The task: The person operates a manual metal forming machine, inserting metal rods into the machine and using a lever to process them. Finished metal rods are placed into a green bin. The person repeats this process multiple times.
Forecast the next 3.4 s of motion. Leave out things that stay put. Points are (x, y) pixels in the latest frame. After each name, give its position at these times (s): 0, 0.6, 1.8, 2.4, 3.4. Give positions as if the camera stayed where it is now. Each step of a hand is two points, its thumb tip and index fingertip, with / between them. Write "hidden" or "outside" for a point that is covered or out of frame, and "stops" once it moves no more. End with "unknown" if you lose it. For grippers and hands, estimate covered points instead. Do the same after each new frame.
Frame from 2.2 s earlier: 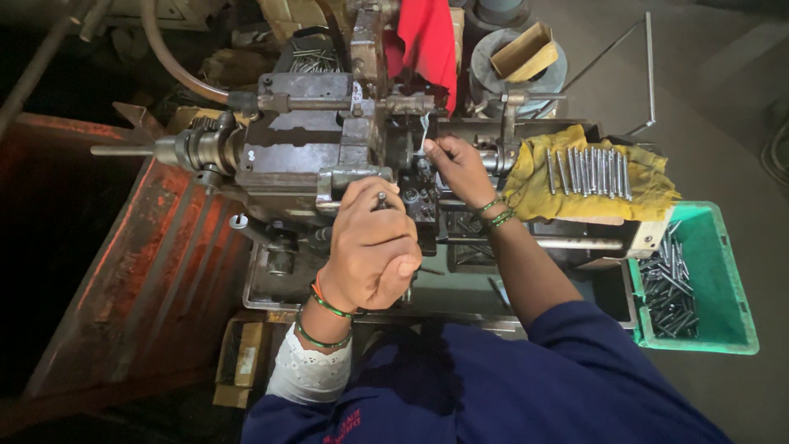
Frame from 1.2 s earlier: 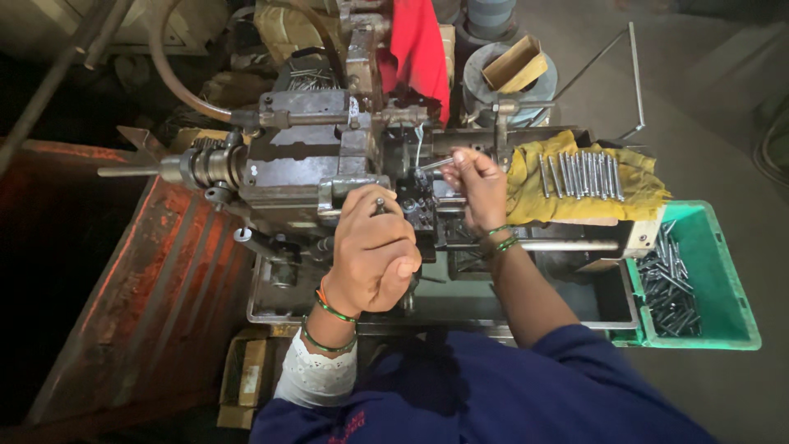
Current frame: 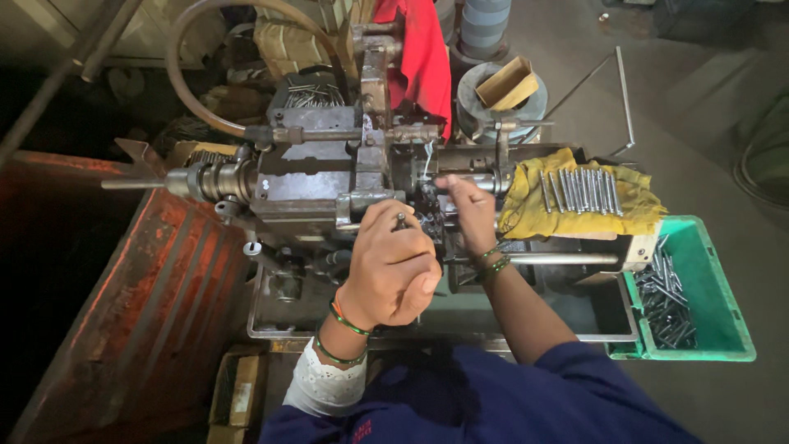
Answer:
right hand: (450, 180)/(440, 176) (446, 198)/(442, 172) stops

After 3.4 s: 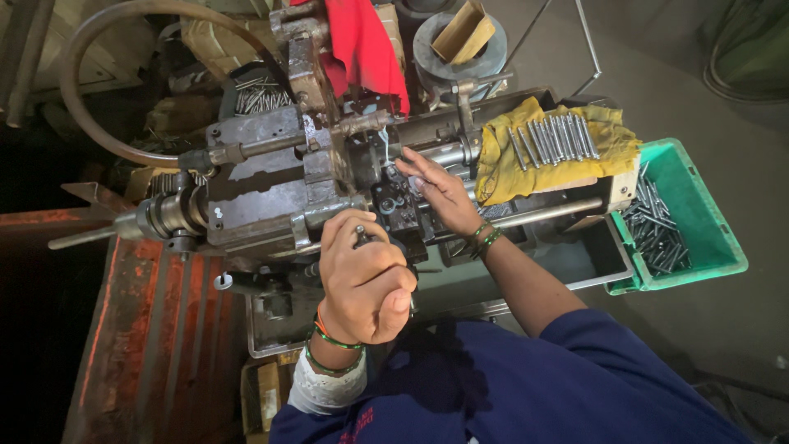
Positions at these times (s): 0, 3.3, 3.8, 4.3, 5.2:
metal machine lever handle: (362, 236) hidden hidden hidden (336, 240)
right hand: (416, 182)/(407, 148) (622, 222)/(623, 220) (635, 236)/(628, 224) (642, 230)/(634, 226) (542, 169)/(528, 143)

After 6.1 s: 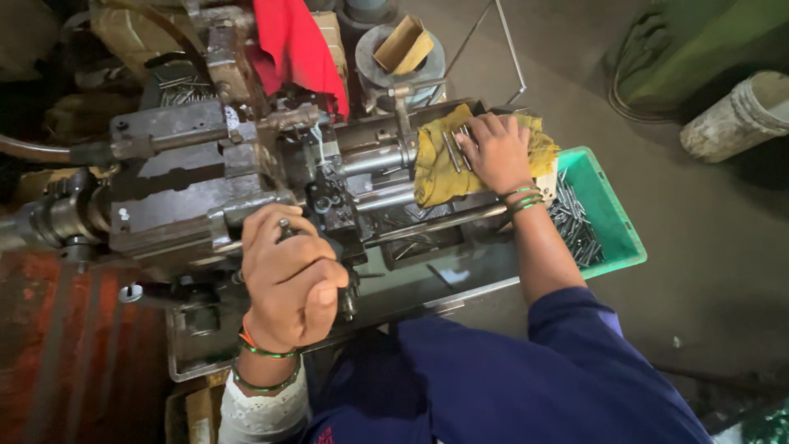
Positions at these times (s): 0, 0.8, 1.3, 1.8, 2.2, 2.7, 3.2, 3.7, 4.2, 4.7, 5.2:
shiny steel rod: hidden hidden hidden hidden hidden hidden hidden (519, 127) (509, 154) (333, 159) (330, 155)
right hand: (462, 137)/(469, 121) (475, 167)/(469, 155) (470, 210)/(466, 198) (490, 169)/(494, 135) (503, 136)/(503, 118) (488, 121)/(499, 115) (490, 121)/(504, 114) (503, 124)/(514, 112) (499, 140)/(510, 129) (345, 155)/(351, 161) (338, 154)/(345, 159)

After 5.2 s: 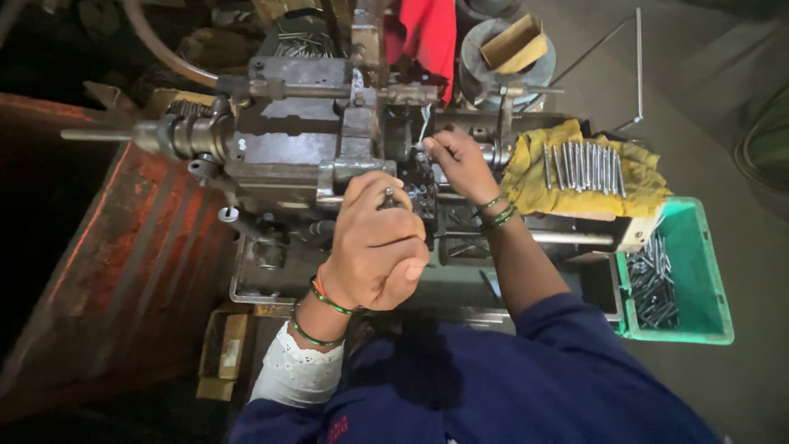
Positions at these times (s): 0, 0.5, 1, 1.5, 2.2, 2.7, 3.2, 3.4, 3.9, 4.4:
shiny steel rod: (420, 146) (438, 150) (454, 152) (439, 145) (423, 145) stops
right hand: (428, 146)/(433, 153) (457, 148)/(459, 159) (470, 152)/(470, 155) (464, 143)/(457, 137) (452, 160)/(436, 137) (448, 174)/(435, 146) (449, 183)/(432, 148) stops

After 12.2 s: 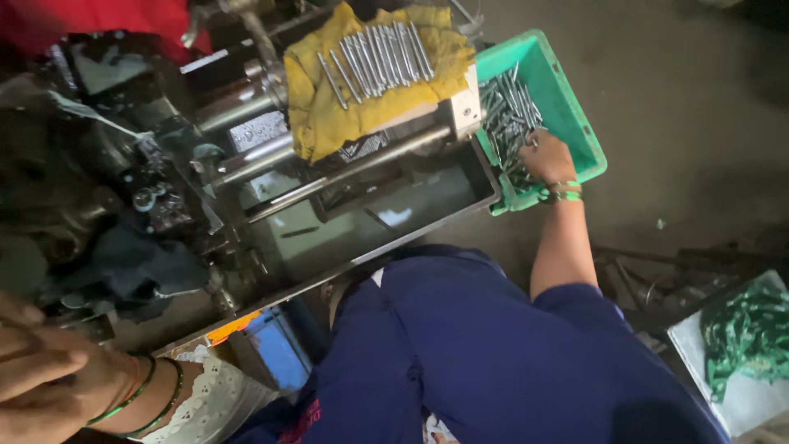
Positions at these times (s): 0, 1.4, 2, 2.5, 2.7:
shiny steel rod: hidden (255, 135) (149, 146) (153, 145) (170, 138)
left hand: (20, 365)/(21, 345) (14, 416)/(58, 387) (14, 430)/(54, 398) stops
right hand: (521, 145)/(528, 139) (247, 130)/(238, 119) (151, 145)/(182, 146) (155, 139)/(192, 140) (190, 127)/(208, 129)

